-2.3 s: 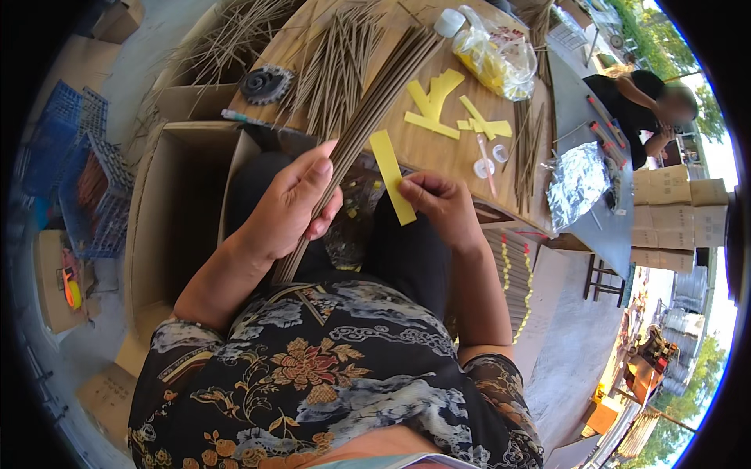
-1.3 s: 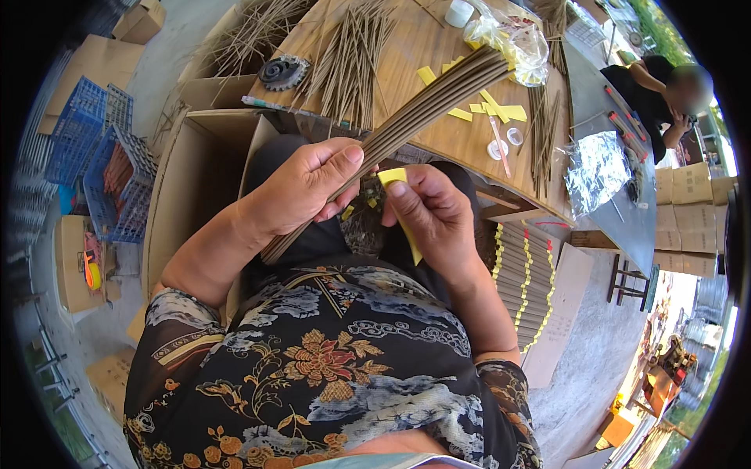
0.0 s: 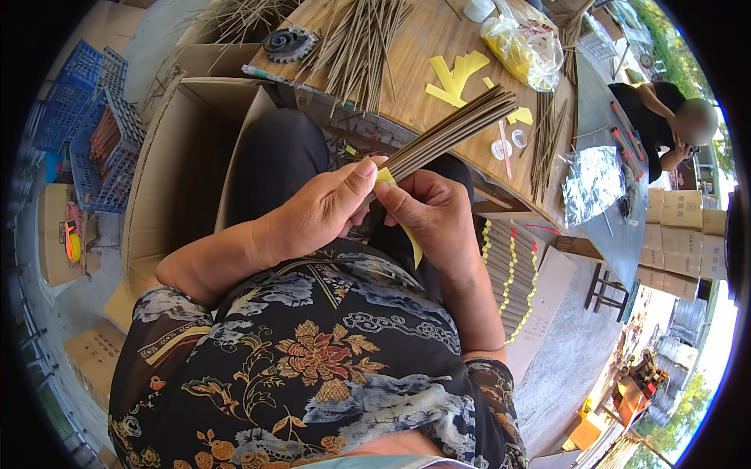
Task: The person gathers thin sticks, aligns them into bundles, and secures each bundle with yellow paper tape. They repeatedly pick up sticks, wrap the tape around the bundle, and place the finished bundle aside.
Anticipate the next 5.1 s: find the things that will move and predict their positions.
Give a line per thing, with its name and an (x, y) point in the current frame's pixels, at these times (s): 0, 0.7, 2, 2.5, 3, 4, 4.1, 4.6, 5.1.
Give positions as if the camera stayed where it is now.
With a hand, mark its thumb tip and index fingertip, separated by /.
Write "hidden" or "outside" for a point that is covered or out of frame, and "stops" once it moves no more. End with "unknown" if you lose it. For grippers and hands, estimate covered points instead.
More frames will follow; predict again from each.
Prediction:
bundle of thin brown sticks: (390, 172) (392, 173) (392, 176) (386, 167) (392, 170) (408, 210) (412, 212) (410, 188) (412, 184)
yellow paper strip: (395, 202) (399, 206) (405, 219) (381, 173) (375, 165) (384, 197) (388, 197) (384, 182) (395, 188)
left hand: (369, 164)/(393, 164) (376, 169)/(382, 203) (380, 175)/(392, 198) (374, 173)/(388, 166) (378, 178)/(389, 153) (395, 205)/(412, 209) (398, 211)/(399, 239) (397, 193)/(393, 219) (402, 195)/(414, 171)
right hand: (383, 187)/(386, 201) (385, 189)/(392, 207) (391, 196)/(395, 206) (390, 187)/(411, 192) (385, 195)/(384, 193) (395, 239)/(394, 213) (403, 243)/(400, 205) (411, 185)/(405, 187) (414, 175)/(411, 171)

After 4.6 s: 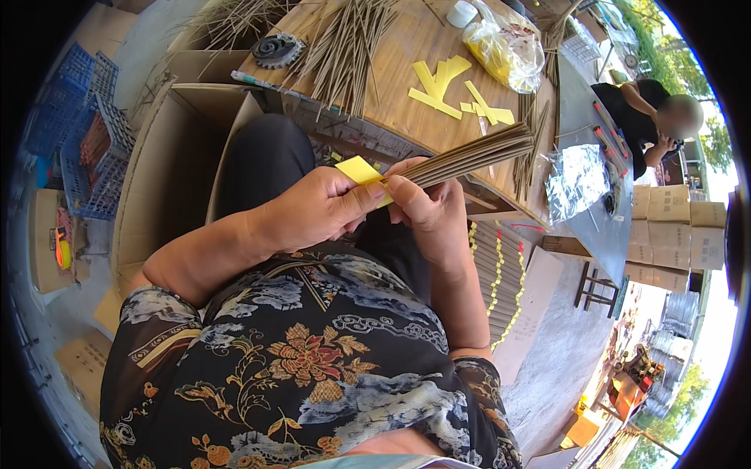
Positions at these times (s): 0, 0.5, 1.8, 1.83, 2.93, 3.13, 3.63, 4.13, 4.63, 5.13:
bundle of thin brown sticks: (393, 185) (395, 181) (393, 160) (394, 159) (420, 183) (414, 185) (427, 176) (439, 199) (444, 147) (435, 73)
yellow paper strip: (368, 179) (379, 186) (388, 167) (389, 167) (395, 195) (393, 187) (399, 181) (415, 195) (423, 157) (437, 74)
left hand: (381, 189)/(378, 216) (386, 192)/(397, 169) (371, 184)/(393, 146) (372, 184)/(393, 146) (394, 183)/(400, 197) (399, 193)/(393, 198) (401, 188)/(399, 195) (417, 204)/(422, 196) (426, 152)/(418, 168) (429, 63)/(441, 77)
right hand: (394, 181)/(389, 184) (397, 172)/(394, 169) (387, 181)/(390, 157) (387, 181)/(390, 158) (500, 142)/(454, 117) (512, 114)/(483, 136) (509, 116)/(478, 148) (543, 135)/(515, 172) (555, 75)/(531, 70) (483, 165)/(489, 173)

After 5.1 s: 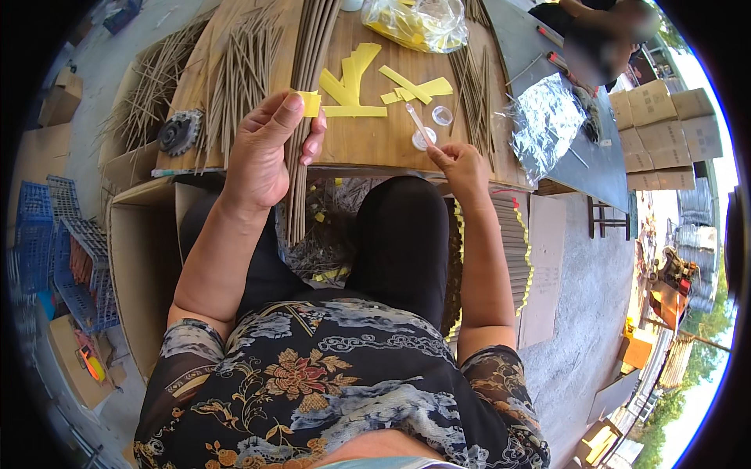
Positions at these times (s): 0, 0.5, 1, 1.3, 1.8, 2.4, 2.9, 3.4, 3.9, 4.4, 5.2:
bundle of thin brown sticks: (305, 106) (334, 107) (337, 109) (336, 110) (330, 110) (310, 114) (287, 112) (283, 113) (287, 108) (279, 109) (286, 113)
yellow paper strip: (307, 104) (335, 108) (339, 113) (338, 112) (331, 111) (311, 115) (286, 114) (284, 113) (287, 112) (279, 112) (287, 114)
flat glue spatula: (419, 125) (447, 147) (437, 144) (441, 150) (456, 150) (368, 128) (326, 133) (316, 127) (325, 121) (316, 133) (442, 134)
left hand: (291, 99)/(316, 103) (323, 101)/(343, 111) (326, 106)/(346, 117) (324, 105)/(345, 118) (316, 103)/(339, 111) (292, 106)/(325, 115) (273, 107)/(306, 111) (266, 112)/(306, 114) (265, 103)/(311, 109) (261, 105)/(297, 110) (271, 105)/(301, 116)
right hand: (432, 152)/(444, 156) (472, 164)/(471, 155) (457, 155)/(456, 150) (457, 156)/(458, 154) (480, 161)/(478, 162) (406, 143)/(396, 142) (358, 140)/(350, 141) (348, 136)/(341, 138) (360, 130)/(350, 132) (352, 140)/(346, 141) (447, 143)/(451, 135)

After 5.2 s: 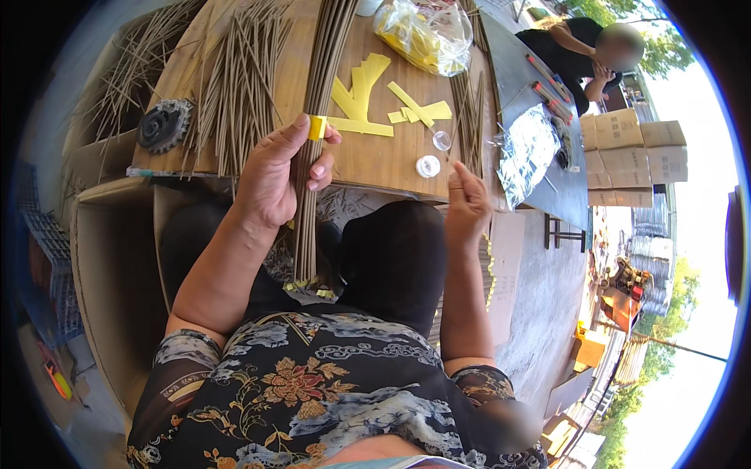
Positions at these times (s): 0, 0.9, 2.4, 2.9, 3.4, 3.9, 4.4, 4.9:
bundle of thin brown sticks: (315, 127) (335, 138) (322, 145) (322, 146) (299, 129) (288, 129) (284, 161) (278, 198)
yellow paper strip: (316, 128) (338, 142) (325, 140) (324, 142) (301, 117) (284, 129) (291, 175) (297, 208)
flat glue spatula: (447, 162) (431, 164) stops
left hand: (298, 114)/(330, 133) (322, 138)/(349, 149) (305, 130)/(332, 146) (304, 128)/(330, 143) (281, 109)/(319, 118) (301, 119)/(308, 121) (283, 112)/(284, 112) (231, 90)/(248, 95)
right hand: (453, 173)/(456, 165) (329, 155)/(324, 139) (327, 158)/(322, 141) (336, 142)/(319, 129) (309, 189)/(300, 180) (303, 205)/(326, 200) (277, 191)/(282, 161) (268, 209)/(283, 214)

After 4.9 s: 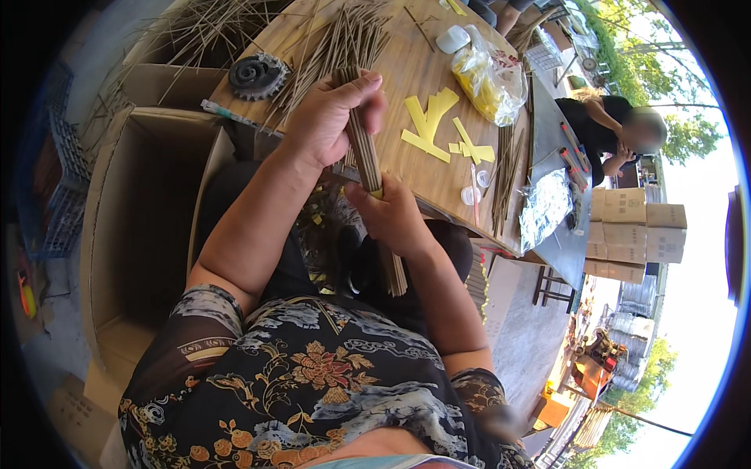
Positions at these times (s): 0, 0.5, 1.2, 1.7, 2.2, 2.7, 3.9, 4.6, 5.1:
bundle of thin brown sticks: (370, 178) (362, 190) (368, 181) (365, 177) (360, 184) (364, 181) (385, 182) (434, 270) (439, 283)
yellow paper strip: (375, 193) (366, 206) hidden hidden hidden hidden hidden hidden hidden
left hand: (369, 73)/(379, 84) (359, 64)/(362, 74) (378, 73)/(381, 74) (376, 83)/(377, 86) (371, 79)/(374, 87) (375, 82)/(390, 88) (434, 156)/(402, 112) (529, 250)/(511, 233) (529, 279)/(515, 246)
right hand: (350, 186)/(358, 195) (341, 203)/(350, 210) (337, 182)/(344, 190) (344, 174)/(359, 179) (333, 183)/(345, 185) (337, 182)/(344, 186) (360, 185)/(376, 159) (388, 248)/(404, 222) (390, 260)/(409, 234)

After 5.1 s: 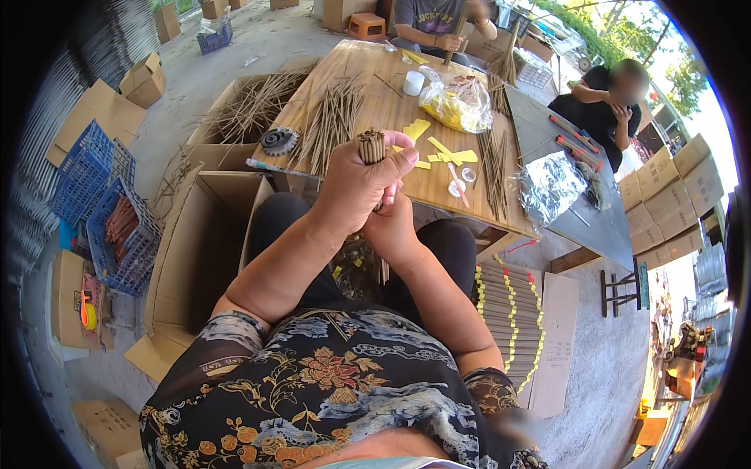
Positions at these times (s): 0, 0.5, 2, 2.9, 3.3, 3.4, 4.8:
bundle of thin brown sticks: (377, 202) (381, 170) (311, 283) (289, 245) (295, 255) (298, 255) (297, 272)
yellow paper strip: hidden hidden (293, 294) (275, 258) (281, 266) (284, 264) (284, 282)
yellow paper strip: (420, 164) (420, 164) (420, 164) (401, 185) (405, 182) (404, 186) (372, 246)
left hand: (412, 155)/(408, 149) (416, 157)/(408, 117) (359, 221)/(368, 251) (323, 194)/(329, 217) (335, 204)/(339, 226) (337, 202)/(341, 225) (339, 207)/(357, 232)
right hand: (350, 204)/(357, 183) (373, 205)/(390, 151) (372, 231)/(364, 221) (387, 199)/(386, 183) (396, 186)/(396, 187) (405, 161)/(404, 164) (352, 217)/(359, 232)

